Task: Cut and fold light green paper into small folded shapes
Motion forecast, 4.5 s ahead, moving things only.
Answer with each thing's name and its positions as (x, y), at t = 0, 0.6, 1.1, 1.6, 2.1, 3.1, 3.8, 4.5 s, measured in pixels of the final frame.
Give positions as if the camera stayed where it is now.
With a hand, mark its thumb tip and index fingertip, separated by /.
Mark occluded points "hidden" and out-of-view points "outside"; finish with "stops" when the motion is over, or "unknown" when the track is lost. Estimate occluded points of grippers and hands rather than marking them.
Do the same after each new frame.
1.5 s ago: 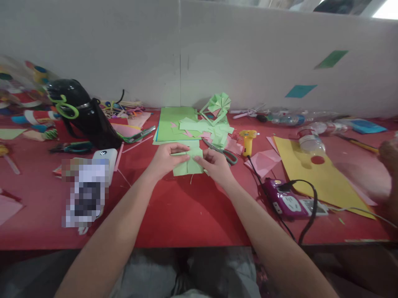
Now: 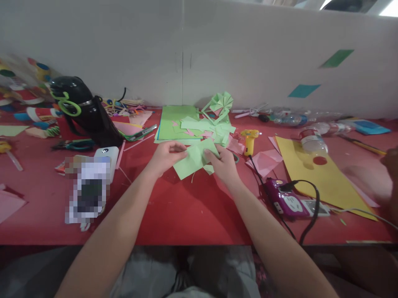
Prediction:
light green folded paper: (195, 159) (191, 160) (191, 159) (192, 158) (191, 168) (193, 169) (190, 165) (191, 164)
left hand: (190, 153)/(186, 151) (191, 155)/(190, 146) (191, 151)/(189, 147) (189, 151)/(186, 146) (192, 159)/(191, 155) (192, 164)/(193, 158) (189, 158)/(189, 152) (190, 155)/(190, 152)
right hand: (205, 149)/(203, 153) (198, 157)/(190, 151) (199, 158)/(188, 152) (198, 154)/(200, 146) (194, 160)/(196, 158) (199, 154)/(199, 159) (197, 154)/(200, 162) (194, 160)/(203, 165)

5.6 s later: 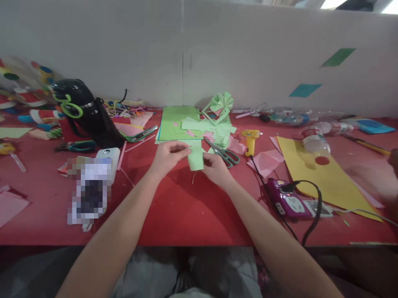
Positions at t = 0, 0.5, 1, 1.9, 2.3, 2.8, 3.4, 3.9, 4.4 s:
light green folded paper: (195, 158) (195, 159) (195, 162) (194, 167) (199, 163) (200, 159) (199, 157) (195, 158) (192, 155)
left hand: (194, 150)/(190, 148) (195, 153)/(190, 150) (194, 153)/(189, 151) (198, 157)/(192, 159) (200, 158)/(196, 161) (202, 160)/(193, 164) (202, 161)/(198, 161) (195, 152)/(191, 153) (193, 149)/(187, 150)
right hand: (196, 166)/(195, 165) (196, 166)/(192, 165) (198, 156)/(196, 160) (196, 156)/(198, 165) (204, 151)/(204, 157) (208, 147)/(207, 153) (203, 150)/(206, 160) (197, 155)/(201, 163) (196, 156)/(198, 160)

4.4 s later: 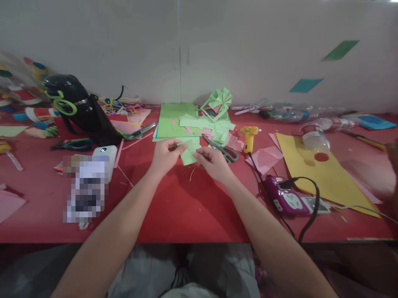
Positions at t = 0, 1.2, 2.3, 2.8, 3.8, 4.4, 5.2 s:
light green folded paper: (190, 152) (196, 146) (193, 145) (199, 148) (195, 149) (192, 145) (189, 147)
left hand: (190, 146)/(185, 147) (196, 148)/(184, 152) (187, 145)/(184, 153) (200, 157)/(202, 148) (199, 160)/(199, 143) (184, 148)/(188, 139) (183, 141)/(181, 138)
right hand: (194, 153)/(196, 157) (203, 143)/(203, 153) (203, 144)/(210, 147) (196, 147)/(199, 155) (196, 152)/(198, 153) (198, 154)/(203, 156) (198, 150)/(200, 145)

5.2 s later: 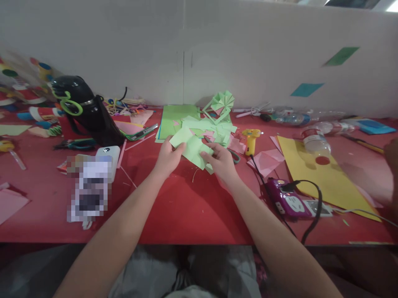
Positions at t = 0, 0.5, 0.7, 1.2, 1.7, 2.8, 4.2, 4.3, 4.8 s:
light green folded paper: (192, 148) (192, 152) (191, 153) (194, 154) (197, 154) (197, 154) (204, 161) (204, 160) (209, 160)
left hand: (187, 143)/(184, 139) (185, 153)/(181, 139) (191, 155)/(187, 144) (191, 154)/(189, 148) (198, 155)/(199, 149) (188, 153)/(192, 149) (199, 166)/(202, 154) (198, 166)/(204, 157) (208, 155)/(209, 155)
right hand: (201, 152)/(203, 147) (207, 149)/(204, 146) (207, 150)/(202, 146) (204, 153)/(205, 145) (201, 153)/(198, 150) (201, 155)/(198, 143) (209, 158)/(201, 151) stops

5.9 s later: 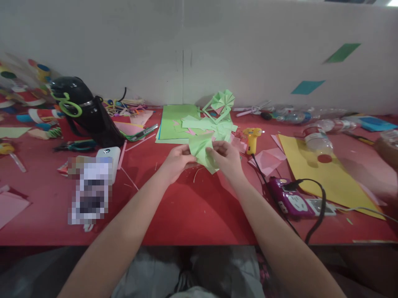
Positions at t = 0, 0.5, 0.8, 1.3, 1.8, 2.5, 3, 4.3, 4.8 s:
right hand: (207, 147)/(211, 146) (209, 146)/(210, 149) (211, 146)/(209, 147) (211, 146)/(209, 148) (211, 147)/(209, 149) (209, 145)/(208, 151) (213, 143)/(212, 150) (209, 145)/(208, 150) (205, 148)/(204, 154)

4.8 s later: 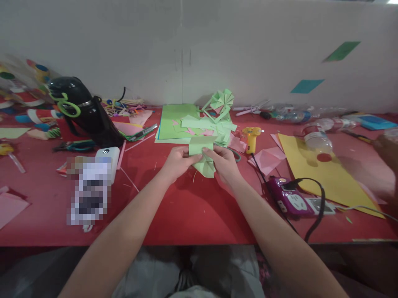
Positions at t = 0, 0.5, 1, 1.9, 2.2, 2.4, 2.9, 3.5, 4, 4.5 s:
light green folded paper: (203, 156) (201, 155) (207, 150) (207, 156) (201, 149) (197, 142) (202, 144) (194, 152) (194, 151) (201, 152)
left hand: (207, 157)/(205, 151) (204, 154)/(202, 152) (205, 155)/(201, 154) (200, 154)/(201, 150) (192, 142)/(190, 145) (187, 138)/(185, 139) (199, 154)/(202, 147) (193, 147)/(192, 147) (197, 152)/(196, 145) (204, 158)/(200, 151)
right hand: (204, 148)/(203, 153) (209, 144)/(209, 150) (211, 142)/(215, 154) (209, 146)/(213, 145) (216, 138)/(215, 144) (209, 145)/(212, 139) (205, 148)/(206, 140) (197, 165)/(188, 155) (193, 165)/(189, 159) (201, 154)/(200, 154)

